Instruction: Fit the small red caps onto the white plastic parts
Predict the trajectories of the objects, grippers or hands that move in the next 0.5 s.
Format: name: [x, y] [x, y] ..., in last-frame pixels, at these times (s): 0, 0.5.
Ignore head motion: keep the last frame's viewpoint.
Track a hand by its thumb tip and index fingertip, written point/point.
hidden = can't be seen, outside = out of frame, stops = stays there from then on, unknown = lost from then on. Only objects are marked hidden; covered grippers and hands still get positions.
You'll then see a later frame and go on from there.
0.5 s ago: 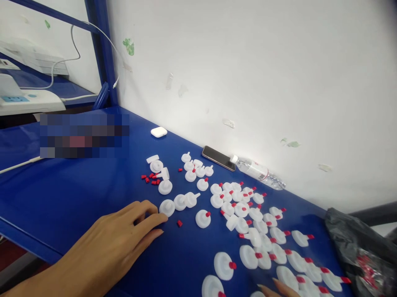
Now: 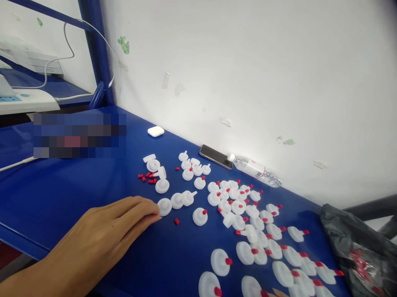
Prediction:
left hand: [153, 218]/[164, 214] [181, 199]/[177, 196]

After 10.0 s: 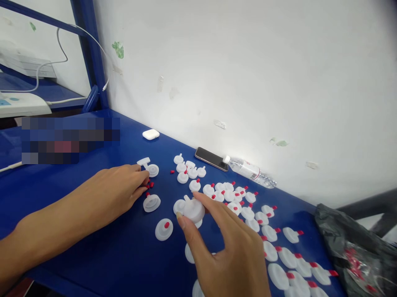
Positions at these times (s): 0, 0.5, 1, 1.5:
left hand: [145, 184]/[143, 189] [145, 185]/[140, 192] [164, 199]/[165, 201] [153, 204]/[184, 207]

